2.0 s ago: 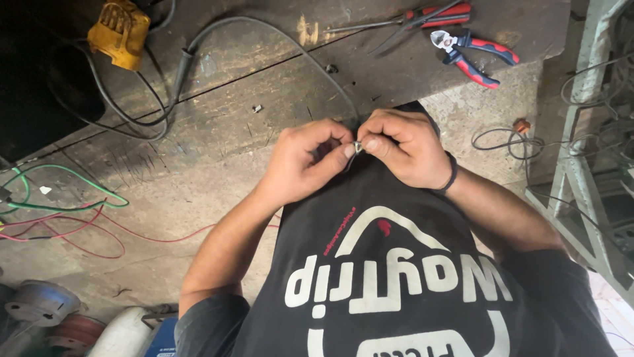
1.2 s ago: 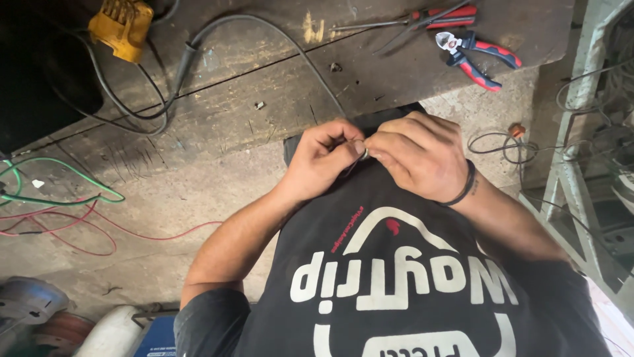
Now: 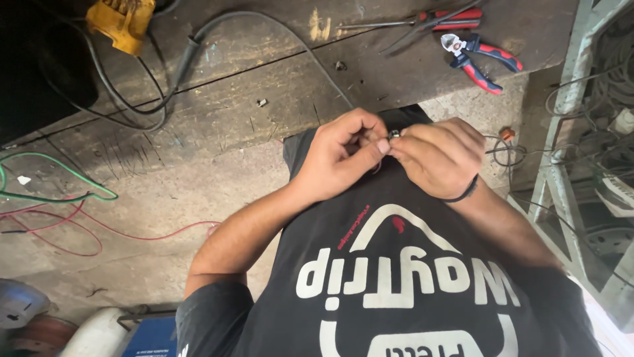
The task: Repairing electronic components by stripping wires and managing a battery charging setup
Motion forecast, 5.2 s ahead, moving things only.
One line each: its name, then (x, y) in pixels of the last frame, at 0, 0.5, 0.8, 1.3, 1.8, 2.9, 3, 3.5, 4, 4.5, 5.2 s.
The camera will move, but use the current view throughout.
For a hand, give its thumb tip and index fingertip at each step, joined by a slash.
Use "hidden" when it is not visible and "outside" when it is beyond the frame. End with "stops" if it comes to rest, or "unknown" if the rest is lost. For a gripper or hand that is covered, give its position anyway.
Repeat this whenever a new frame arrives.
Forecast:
dark gray power cable: (295, 37) (294, 39) (302, 28) (313, 27) (338, 30) (335, 33) (333, 37) (331, 35) (309, 42) (291, 58) (291, 54)
left hand: (383, 143)/(385, 137) (380, 137)/(387, 140) (385, 134)/(389, 135) (363, 131)/(375, 134) (363, 150)/(377, 148) (377, 129)/(381, 151) (376, 129)/(379, 152) (380, 139)/(383, 147) (405, 144)/(399, 144) (378, 127)/(380, 146) (388, 137)/(399, 130)
right hand: (392, 141)/(394, 138) (391, 147)/(390, 146) (400, 156)/(394, 154) (389, 174)/(397, 175) (393, 166)/(393, 159) (392, 157)/(407, 167) (394, 159)/(409, 169) (399, 160)/(404, 170) (415, 144)/(422, 143) (455, 115)/(461, 107) (426, 113)/(410, 129)

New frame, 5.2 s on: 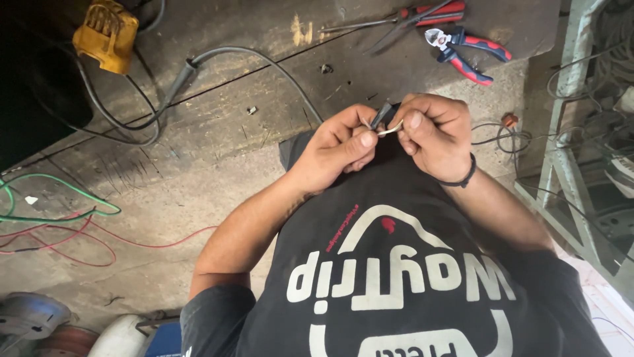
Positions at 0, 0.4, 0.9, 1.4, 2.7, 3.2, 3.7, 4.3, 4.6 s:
dark gray power cable: (269, 61) (269, 56) (268, 46) (265, 54) (273, 58) (291, 35) (290, 37) (285, 45) (273, 38)
red and blue cutting pliers: (463, 52) (463, 52) (463, 52) (463, 52) (463, 52) (463, 52) (463, 52) (465, 54) (511, 70)
left hand: (372, 138)/(384, 130) (371, 136)/(379, 128) (377, 139)/(380, 119) (376, 151)/(386, 144) (378, 154)/(375, 147) (348, 173)/(372, 158) (382, 167)/(372, 132) (382, 153)/(382, 148) (391, 156)/(395, 147)
right hand: (409, 111)/(395, 128) (406, 117)/(393, 126) (395, 135)/(408, 132) (386, 153)/(399, 151) (422, 98)/(435, 69) (407, 123)/(399, 123) (380, 151)/(387, 143) (438, 72)/(473, 32) (491, 99)/(486, 69)

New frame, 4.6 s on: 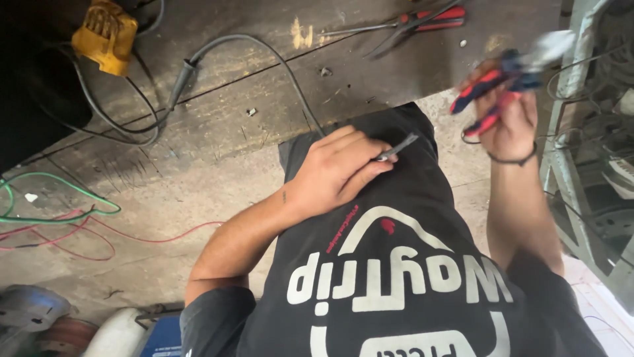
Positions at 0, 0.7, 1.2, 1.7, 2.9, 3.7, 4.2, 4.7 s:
dark gray power cable: (271, 50) (256, 62) (258, 64) (269, 52) (265, 52) (274, 47) (271, 49) (268, 52)
red and blue cutting pliers: (507, 79) (408, 158) (412, 162) (429, 134) (431, 58) stops
left hand: (387, 166)/(391, 157) (392, 176)/(385, 163) (392, 184)/(386, 171) (396, 181)/(400, 169) (377, 148)/(378, 154) (371, 153)/(381, 138) (360, 135)/(365, 125) (361, 141)/(365, 134)
right hand: (487, 108)/(484, 77) (416, 166)/(395, 130) (421, 155)/(402, 139) (422, 147)/(418, 112) (362, 163)/(385, 151) (394, 129)/(394, 126) (380, 136)/(389, 133) (369, 136)/(371, 129)

